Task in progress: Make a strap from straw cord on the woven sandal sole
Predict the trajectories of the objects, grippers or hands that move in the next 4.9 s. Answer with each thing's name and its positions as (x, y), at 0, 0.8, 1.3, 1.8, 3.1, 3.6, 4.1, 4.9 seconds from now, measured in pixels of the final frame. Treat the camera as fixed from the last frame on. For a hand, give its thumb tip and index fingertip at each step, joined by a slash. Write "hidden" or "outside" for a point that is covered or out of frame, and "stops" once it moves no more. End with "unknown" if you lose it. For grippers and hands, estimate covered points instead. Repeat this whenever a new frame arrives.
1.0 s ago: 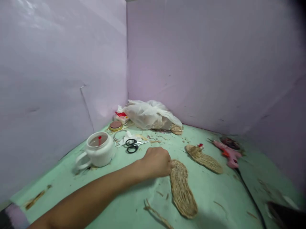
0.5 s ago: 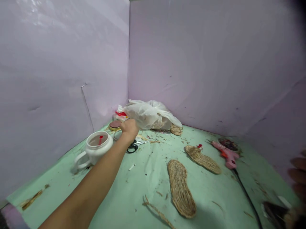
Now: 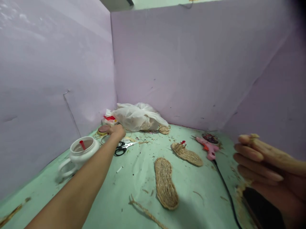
thin white tape roll: (106, 140) (168, 143) (167, 143) (169, 150) (171, 145) (167, 138) (163, 140) (168, 151)
braided straw cord: hidden (195, 192) (187, 159) (201, 193) (209, 192) (207, 190) (205, 197) (203, 201)
left hand: (124, 130)/(121, 128) (164, 141)/(158, 138) (166, 145)/(157, 144) (163, 145)/(163, 151) (155, 154)/(169, 165) (155, 149)/(169, 158) (156, 149)/(167, 155) (164, 153)/(164, 157)

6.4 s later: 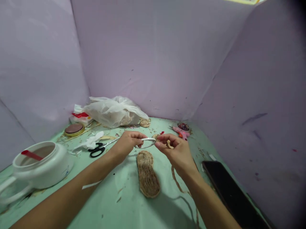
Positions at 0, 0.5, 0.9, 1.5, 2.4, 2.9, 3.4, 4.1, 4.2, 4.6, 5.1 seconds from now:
thin white tape roll: (147, 142) (150, 137) (152, 138) (152, 136) (151, 135) (149, 137) (150, 141) (142, 140) (142, 140) (151, 144) (154, 141)
braided straw cord: (177, 183) (165, 150) (165, 151) (165, 153) (168, 151) (166, 152) (166, 185) (160, 153) (159, 154) (173, 184) (177, 182)
left hand: (143, 142)/(148, 140) (151, 145)/(153, 141) (152, 145)/(154, 143) (151, 146)/(154, 146) (150, 145)/(153, 146) (151, 147)/(154, 146) (149, 146)/(153, 146) (145, 148)/(147, 154) (144, 148)/(147, 154) (151, 142)/(152, 145) (149, 142)/(152, 146)
right hand: (154, 143)/(155, 141) (153, 143)/(154, 137) (153, 142)/(159, 133) (153, 145)/(158, 138) (155, 142)/(159, 136) (154, 143)/(155, 143) (158, 143)/(157, 143) (152, 145)/(149, 149) (151, 147)/(148, 149) (162, 137)/(158, 136) (159, 141)/(156, 138)

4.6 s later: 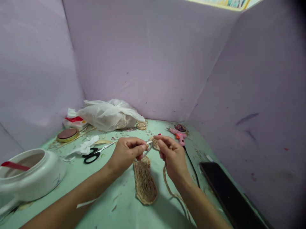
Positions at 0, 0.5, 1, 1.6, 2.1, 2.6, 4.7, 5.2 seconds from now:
thin white tape roll: (146, 148) (150, 145) (150, 146) (146, 140) (146, 141) (149, 143) (101, 143) (101, 143)
braided straw cord: (170, 190) (173, 187) (176, 186) (163, 157) (161, 158) (168, 185) (161, 199) (161, 198)
small white tape piece: hidden hidden hidden hidden hidden hidden (126, 138) (136, 154)
left hand: (146, 146)/(148, 149) (144, 146)/(148, 150) (144, 148)/(146, 150) (148, 151)/(151, 151) (149, 150)/(150, 150) (149, 152)/(151, 155) (123, 143)/(125, 143) (130, 154)/(130, 158)
right hand: (157, 140)/(154, 139) (155, 144)/(152, 142) (156, 145)/(153, 143) (151, 148)/(150, 144) (151, 150)/(156, 149) (155, 145)/(154, 146) (141, 155)/(147, 159) (141, 155)/(144, 151)

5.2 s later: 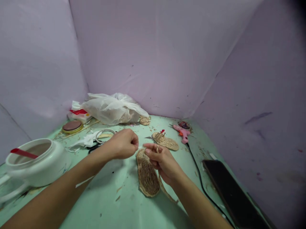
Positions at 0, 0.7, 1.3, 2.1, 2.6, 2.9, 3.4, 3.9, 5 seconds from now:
braided straw cord: (165, 191) (164, 182) (165, 185) (167, 180) (160, 151) (161, 150) (192, 217) hidden (166, 193)
small white tape piece: (141, 148) (147, 143) (147, 144) (152, 145) (150, 145) (149, 146) (151, 146) hidden (152, 149)
left hand: (134, 147)/(134, 151) (145, 147)/(143, 149) (146, 144)/(144, 149) (150, 143)/(147, 135) (151, 144)/(147, 152) (148, 145)/(147, 151) (150, 142)/(147, 149) (151, 146)/(149, 153) (148, 149)/(148, 156)
right hand: (146, 150)/(148, 146) (152, 140)/(151, 143) (151, 141)/(149, 143) (153, 144)/(155, 147) (156, 147)/(151, 148) (152, 146)/(152, 149) (154, 146)/(152, 149) (154, 149)/(151, 150) (152, 149)/(158, 157)

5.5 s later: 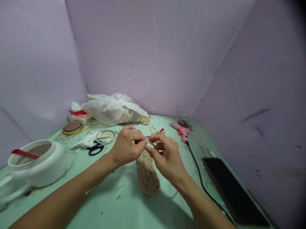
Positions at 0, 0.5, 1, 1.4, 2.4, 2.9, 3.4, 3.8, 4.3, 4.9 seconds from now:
braided straw cord: (157, 145) (151, 154) (158, 178) (160, 186) (164, 187) (174, 193) (152, 155) (168, 185) (177, 193) (180, 190)
small white tape piece: (148, 142) (148, 141) (149, 144) (153, 146) (149, 143) (143, 157) (149, 149) (155, 142) (149, 144) (150, 145)
left hand: (147, 142)/(145, 151) (147, 142)/(145, 150) (153, 138)/(149, 151) (151, 143)/(155, 153) (147, 143)/(148, 148) (145, 154)/(141, 159) (150, 148)/(147, 159) (156, 146)/(149, 156) (147, 145)/(150, 150) (143, 154)/(146, 153)
right hand: (149, 145)/(149, 143) (150, 145)/(147, 145) (152, 145)/(149, 143) (155, 145)/(156, 146) (151, 144)/(150, 146) (144, 156)/(145, 163) (154, 149)/(150, 147) (156, 143)/(153, 144) (151, 145)/(149, 146) (150, 153)/(156, 156)

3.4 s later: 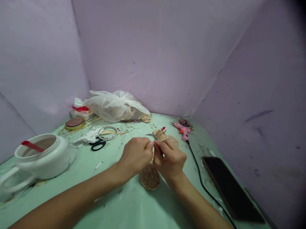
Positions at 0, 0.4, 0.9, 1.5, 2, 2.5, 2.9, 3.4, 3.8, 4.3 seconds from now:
braided straw cord: (155, 151) (170, 180) (178, 188) (181, 185) (182, 183) (177, 184) (173, 184) (172, 184) (160, 185) (144, 189)
small white tape piece: (152, 146) (158, 139) (152, 141) (153, 142) (153, 143) (152, 142) (151, 141) (153, 136) (152, 139) (151, 142)
left hand: (153, 145)/(149, 155) (159, 143)/(152, 152) (150, 142)/(152, 146) (146, 151)/(148, 150) (154, 136)/(153, 144) (150, 138)/(147, 146) (148, 127)/(145, 141) (151, 134)/(149, 144) (150, 136)/(147, 141) (150, 143)/(149, 148)
right hand: (156, 146)/(152, 144) (159, 140)/(156, 141) (154, 142)/(152, 143) (153, 150)/(158, 153) (154, 146)/(158, 150) (150, 146)/(152, 152) (152, 142)/(152, 147) (154, 140)/(154, 145) (149, 143)/(150, 145) (151, 142)/(153, 142)

